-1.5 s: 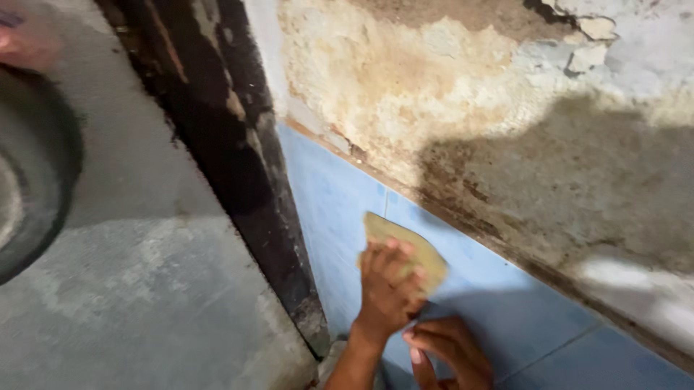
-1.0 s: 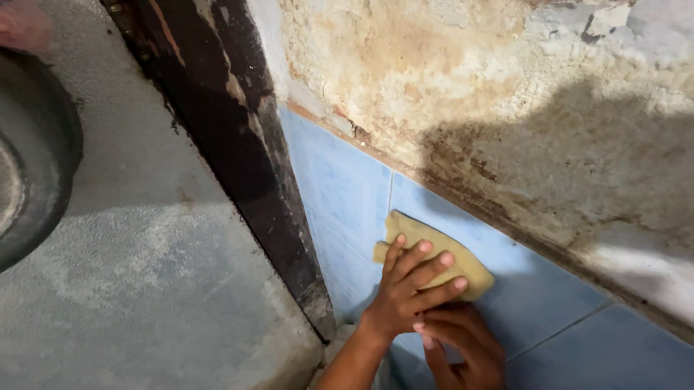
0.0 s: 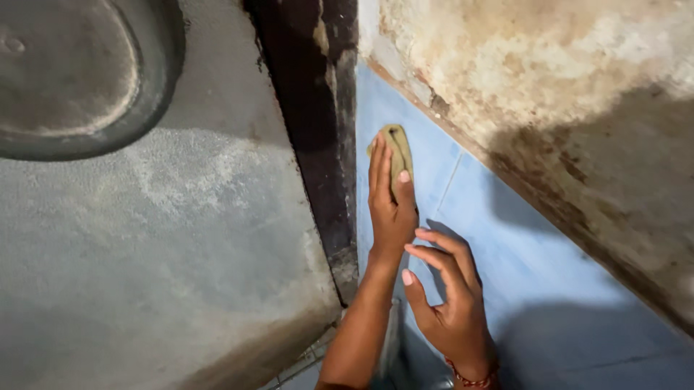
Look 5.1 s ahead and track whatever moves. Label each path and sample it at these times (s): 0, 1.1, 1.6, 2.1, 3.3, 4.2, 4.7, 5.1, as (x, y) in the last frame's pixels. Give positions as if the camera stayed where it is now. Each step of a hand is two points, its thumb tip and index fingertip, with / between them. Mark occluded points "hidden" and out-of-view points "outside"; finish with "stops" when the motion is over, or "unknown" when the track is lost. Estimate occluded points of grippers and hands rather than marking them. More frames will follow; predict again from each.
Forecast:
yellow-tan cleaning cloth: (395, 154) (381, 126) (433, 219) (380, 159) (377, 189) (415, 238) (387, 207) (410, 219)
left hand: (404, 173)/(391, 144) (391, 142)/(375, 114) (445, 253)/(445, 233) (394, 179)/(381, 153) (388, 209)/(379, 189) (423, 269)/(419, 245) (395, 229)/(386, 209) (420, 245)/(412, 225)
right hand: (407, 271)/(412, 248) (409, 272)/(407, 259) (419, 277)/(418, 270) (410, 283)/(408, 274) (408, 287)/(403, 281) (404, 290)/(401, 286) (392, 296)/(389, 288) (382, 288)/(380, 278)

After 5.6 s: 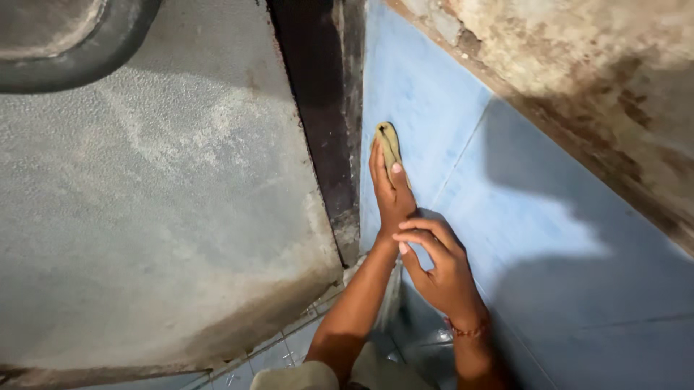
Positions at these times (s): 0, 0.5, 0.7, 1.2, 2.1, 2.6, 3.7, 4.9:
yellow-tan cleaning cloth: (389, 149) (401, 162) (382, 143) (410, 177) (433, 195) (415, 170) (418, 123) (388, 167)
left hand: (397, 164)/(382, 138) (412, 190)/(400, 158) (396, 165)/(384, 137) (422, 204)/(407, 174) (448, 235)/(435, 202) (418, 196)/(406, 167) (424, 148)/(413, 116) (393, 183)/(384, 162)
right hand: (402, 244)/(399, 233) (399, 240)/(397, 221) (398, 244)/(396, 227) (406, 246)/(403, 235) (429, 260)/(429, 250) (422, 257)/(421, 248) (428, 274)/(424, 269) (402, 251)/(399, 245)

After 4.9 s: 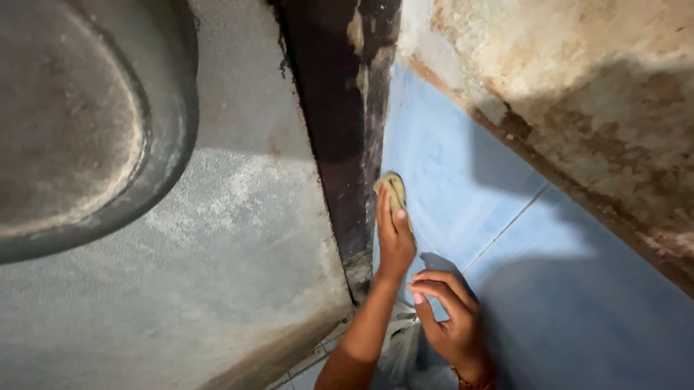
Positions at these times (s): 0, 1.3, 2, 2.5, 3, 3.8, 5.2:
yellow-tan cleaning cloth: (394, 195) (383, 220) (385, 237) (384, 242) (373, 243) (376, 238) (367, 236)
left hand: (400, 212)/(389, 189) (388, 235)/(376, 217) (389, 255)/(380, 234) (388, 255)/(378, 241) (381, 251)/(372, 239) (380, 251)/(370, 235) (391, 265)/(368, 242)
right hand: (418, 291)/(415, 284) (392, 279)/(391, 259) (386, 292)/(381, 279) (388, 321)/(383, 311) (395, 318)/(390, 308) (393, 313)/(390, 306) (362, 288)/(366, 254)

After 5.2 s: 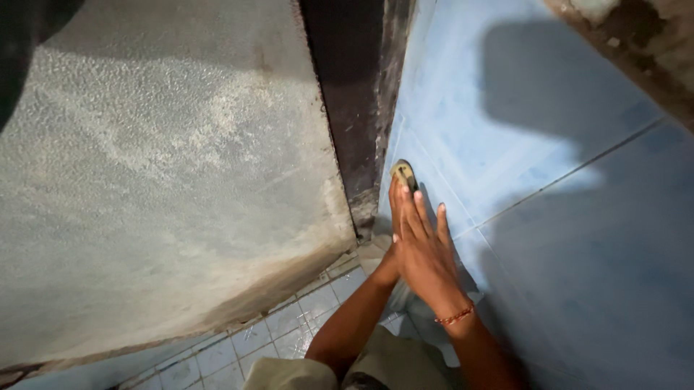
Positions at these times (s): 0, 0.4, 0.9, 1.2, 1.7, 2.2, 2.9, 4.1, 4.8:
yellow-tan cleaning cloth: (404, 175) (399, 168) (398, 165) (405, 165) (422, 177) (420, 181) (409, 162) (447, 204) (523, 182)
left hand: (432, 212)/(404, 182) (432, 201)/(406, 170) (408, 180)/(392, 159) (415, 184)/(404, 160) (431, 203)/(424, 175) (426, 204)/(419, 178) (419, 181)/(407, 156) (465, 243)/(466, 220) (522, 217)/(527, 186)
right hand: (396, 237)/(405, 200) (409, 213)/(405, 178) (426, 170)/(419, 137) (435, 188)/(426, 155) (462, 221)/(453, 185) (459, 227)/(454, 195) (458, 221)/(458, 196) (469, 266)/(454, 240) (550, 366)/(562, 360)

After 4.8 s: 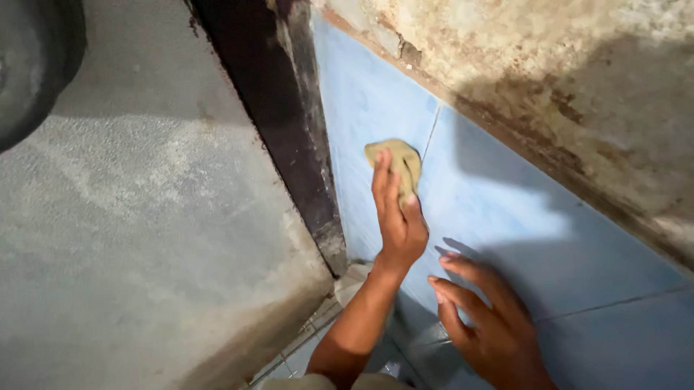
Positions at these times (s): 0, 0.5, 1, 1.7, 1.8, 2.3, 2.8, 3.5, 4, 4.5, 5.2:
yellow-tan cleaning cloth: (398, 168) (516, 208) (534, 203) (484, 191) (454, 162) (428, 186) (424, 202) (408, 222) (416, 231) (409, 221) (387, 226)
left hand: (408, 195)/(398, 169) (525, 249)/(539, 229) (534, 232)/(563, 220) (480, 216)/(502, 200) (457, 192)/(456, 165) (434, 212)/(427, 188) (432, 227)/(425, 202) (440, 262)/(429, 237) (443, 274)/(429, 244) (429, 260)/(411, 228) (397, 240)/(380, 221)
right hand: (441, 295)/(439, 281) (506, 302)/(511, 296) (519, 323)/(523, 310) (513, 316)/(516, 307) (511, 315)/(512, 304) (488, 305)/(486, 297) (453, 283)/(471, 247) (417, 275)/(416, 248) (426, 277)/(428, 260) (423, 279)/(412, 253) (412, 288)/(420, 249)

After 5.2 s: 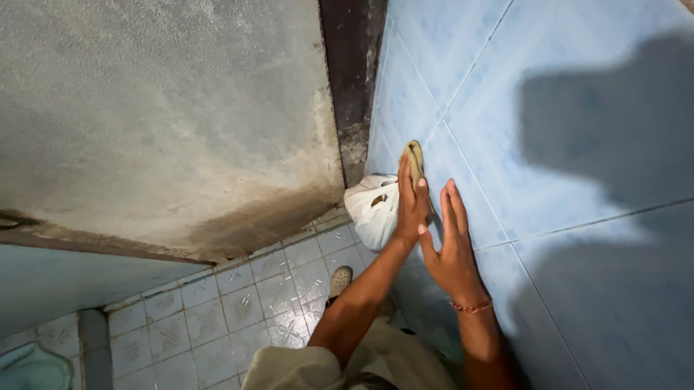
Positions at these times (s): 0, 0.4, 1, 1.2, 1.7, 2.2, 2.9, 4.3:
yellow-tan cleaning cloth: (415, 163) (414, 161) (423, 189) (413, 181) (422, 137) (446, 153) (525, 117) (600, 143)
left hand: (422, 179)/(409, 156) (419, 175)/(407, 153) (430, 212)/(416, 184) (419, 189)/(404, 173) (428, 155)/(412, 116) (451, 173)/(436, 133) (506, 151)/(526, 101) (567, 175)/(627, 164)
right hand: (424, 227)/(447, 189) (423, 229)/(444, 191) (428, 232)/(442, 195) (422, 233)/(439, 199) (440, 252)/(456, 218) (456, 255)/(474, 229) (490, 282)/(520, 257) (530, 262)/(618, 220)

